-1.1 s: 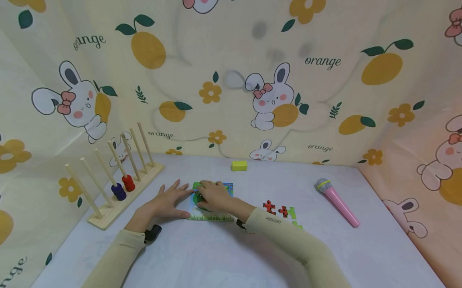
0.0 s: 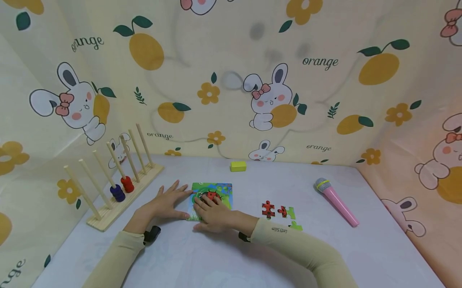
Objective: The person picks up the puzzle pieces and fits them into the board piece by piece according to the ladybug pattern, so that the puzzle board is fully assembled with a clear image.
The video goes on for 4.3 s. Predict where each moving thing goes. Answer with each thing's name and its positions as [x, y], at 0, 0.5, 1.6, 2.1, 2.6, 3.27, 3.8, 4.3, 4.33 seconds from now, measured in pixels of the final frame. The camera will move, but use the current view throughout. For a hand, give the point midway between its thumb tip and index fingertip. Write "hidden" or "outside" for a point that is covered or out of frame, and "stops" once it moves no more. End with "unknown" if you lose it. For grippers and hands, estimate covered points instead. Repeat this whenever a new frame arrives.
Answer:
red ladybug body puzzle piece: [268, 209] [268, 209] [268, 208] [268, 207] [269, 206] [252, 200] [215, 196] [211, 198] [212, 198]

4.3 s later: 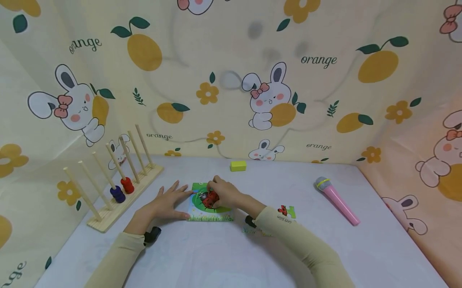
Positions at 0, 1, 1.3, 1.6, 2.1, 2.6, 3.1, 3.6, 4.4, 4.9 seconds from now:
right hand: [214, 199] [212, 202] [212, 202] [212, 200] [212, 211] unknown

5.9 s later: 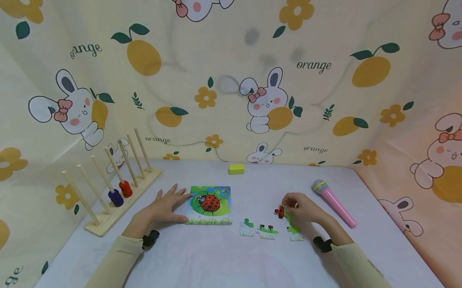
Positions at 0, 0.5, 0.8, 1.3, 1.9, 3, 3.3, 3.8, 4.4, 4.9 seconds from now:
red and light green puzzle piece: [283, 211] [247, 202] [228, 201] [222, 201] stops
right hand: [288, 208] [251, 198] [231, 197] [223, 199] [222, 203] [221, 203] [221, 201] [222, 217] unknown

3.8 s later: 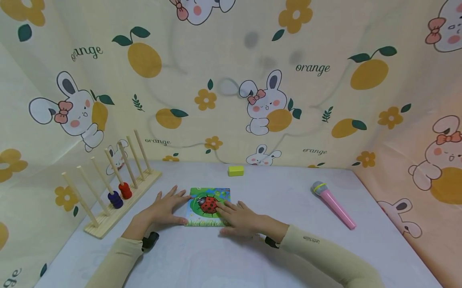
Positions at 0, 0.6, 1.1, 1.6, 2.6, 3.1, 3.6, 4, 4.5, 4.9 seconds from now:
white and green corner puzzle piece: hidden hidden hidden hidden [246, 229] [240, 225] [201, 211] [195, 214] stops

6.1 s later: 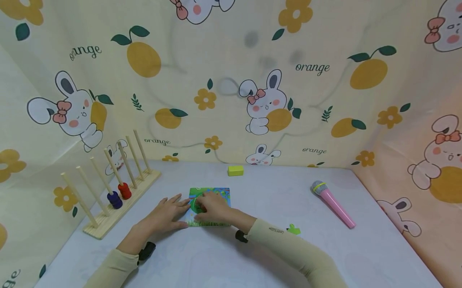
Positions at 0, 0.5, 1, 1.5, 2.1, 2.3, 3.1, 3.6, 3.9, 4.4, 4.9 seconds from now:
grass puzzle piece with ladybug legs: [268, 234] [268, 234] [268, 234] [268, 234] [268, 234] [268, 234] [266, 234] [266, 233] [265, 232] [264, 232] [233, 220]
right hand: [199, 213] [203, 228] [203, 231] unknown

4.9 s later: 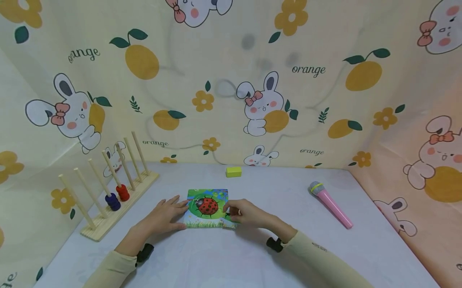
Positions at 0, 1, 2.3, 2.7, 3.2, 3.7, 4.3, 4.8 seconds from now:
grass puzzle piece with ladybug legs: [231, 221] [204, 218] [206, 220] [206, 220] [206, 221] stops
right hand: [232, 217] [207, 213] [206, 218] [206, 218] [209, 224] unknown

